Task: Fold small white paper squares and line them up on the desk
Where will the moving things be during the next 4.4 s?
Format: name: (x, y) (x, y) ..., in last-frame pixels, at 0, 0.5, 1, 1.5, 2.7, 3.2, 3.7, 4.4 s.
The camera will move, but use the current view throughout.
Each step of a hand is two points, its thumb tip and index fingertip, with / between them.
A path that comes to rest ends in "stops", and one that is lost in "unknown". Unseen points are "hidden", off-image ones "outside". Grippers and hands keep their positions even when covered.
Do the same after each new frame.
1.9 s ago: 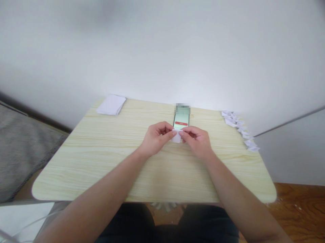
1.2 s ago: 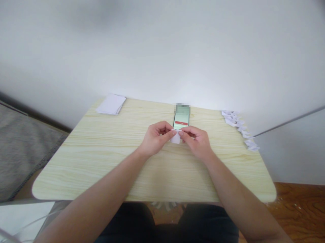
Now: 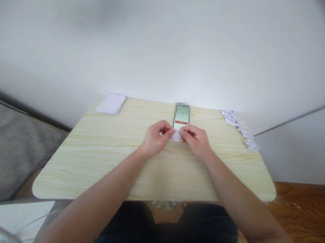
small white folded paper boat: (176, 136) (178, 136) (178, 135) (181, 133) (180, 130) (179, 129) (174, 157) (172, 163)
left hand: (175, 131)/(172, 134) (177, 131)/(174, 138) (176, 131)/(171, 139) (178, 134)/(172, 141) (179, 133)/(172, 140) (180, 135)/(176, 140) (168, 155)/(172, 153) (164, 175)/(173, 172)
right hand: (181, 132)/(179, 133) (183, 129)/(181, 132) (182, 129)/(182, 133) (185, 127)/(184, 130) (184, 129)/(182, 123) (181, 132)/(180, 127) (180, 161)/(174, 160) (181, 175)/(177, 173)

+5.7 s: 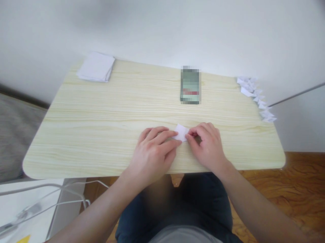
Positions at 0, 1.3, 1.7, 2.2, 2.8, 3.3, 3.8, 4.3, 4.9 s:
small white folded paper boat: (181, 133) (183, 136) (183, 137) (183, 139) (182, 144) (184, 140) (184, 138) (183, 138) (181, 140)
left hand: (174, 148)/(182, 145) (180, 155)/(187, 146) (182, 157)/(189, 147) (182, 161)/(189, 151) (173, 154)/(180, 149) (179, 146)/(178, 146) (179, 143)/(177, 144) (179, 143)/(177, 144) (173, 142)/(175, 135)
right hand: (188, 135)/(190, 137) (191, 137)/(194, 138) (192, 134)/(193, 135) (190, 140)/(192, 137) (188, 145)/(189, 138) (188, 146)/(186, 145) (185, 146)/(186, 146) (185, 146)/(185, 146) (186, 146)/(187, 138)

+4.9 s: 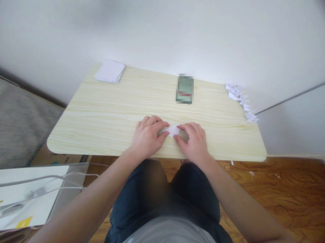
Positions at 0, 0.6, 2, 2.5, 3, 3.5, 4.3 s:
small white folded paper boat: (173, 131) (176, 129) (178, 109) (185, 99) (185, 105) stops
left hand: (166, 132)/(169, 127) (169, 126)/(168, 120) (172, 115)/(172, 115) (183, 91)/(182, 91) (183, 108)/(183, 102) (181, 107)/(183, 102) (182, 105)/(184, 99)
right hand: (177, 136)/(178, 129) (173, 134)/(178, 127) (182, 114)/(180, 115) (187, 96)/(186, 97) (186, 101)/(186, 102) stops

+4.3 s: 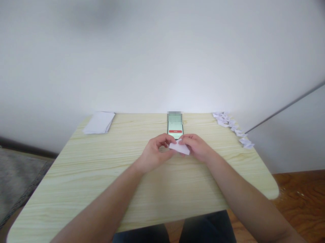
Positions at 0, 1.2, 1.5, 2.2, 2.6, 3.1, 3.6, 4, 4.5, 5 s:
small white folded paper boat: (179, 148) (176, 145) (173, 142) (173, 144) (173, 141) (173, 141) (172, 142) (170, 144) (170, 145) (173, 144)
left hand: (175, 151)/(176, 144) (174, 145)/(171, 144) (172, 142)/(170, 141) (172, 142)/(170, 138) (171, 139)/(169, 142) (170, 139)/(169, 143) (170, 139)/(168, 141) (170, 138)/(169, 141) (171, 140)/(170, 143) (171, 142)/(170, 133)
right hand: (178, 143)/(178, 144) (175, 145)/(175, 147) (174, 144)/(174, 147) (174, 143)/(177, 151) (175, 141)/(176, 147) (174, 143)/(177, 148) (175, 141)/(177, 148) (176, 143)/(177, 143) (175, 142)/(178, 142) (179, 137)/(182, 133)

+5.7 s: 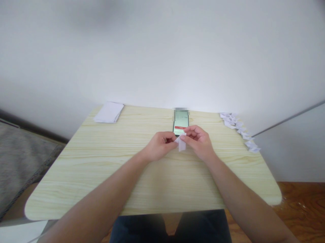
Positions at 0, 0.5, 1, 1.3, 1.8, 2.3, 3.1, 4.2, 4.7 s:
small white folded paper boat: (181, 142) (180, 132) stops
left hand: (179, 143)/(173, 148) (179, 136)/(176, 140) (178, 136)/(177, 134) (179, 137)/(177, 134) (178, 134)/(173, 134) (177, 136)/(172, 136) (176, 135)/(173, 133) (177, 134)/(173, 144) (176, 133)/(174, 140)
right hand: (182, 137)/(184, 132) (181, 138)/(183, 138) (183, 136)/(184, 134) (183, 137)/(186, 133) (184, 135)/(186, 134) (183, 137)/(186, 136) (185, 134)/(189, 129) (186, 133)/(189, 129) (187, 132)/(190, 130)

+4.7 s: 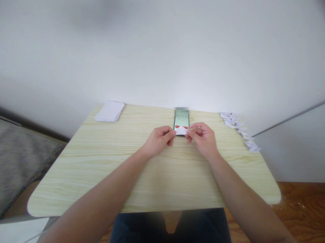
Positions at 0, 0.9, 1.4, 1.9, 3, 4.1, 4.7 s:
left hand: (177, 132)/(174, 139) (177, 134)/(175, 141) (177, 136)/(176, 143) (177, 134)/(175, 141) (175, 133)/(172, 140) (176, 133)/(177, 131) (178, 135)/(180, 129)
right hand: (188, 131)/(190, 129) (185, 135)/(189, 125) (183, 137)/(186, 126) (183, 135)/(181, 136) (185, 132)/(185, 141) (183, 136)/(184, 132) (182, 139)/(184, 132)

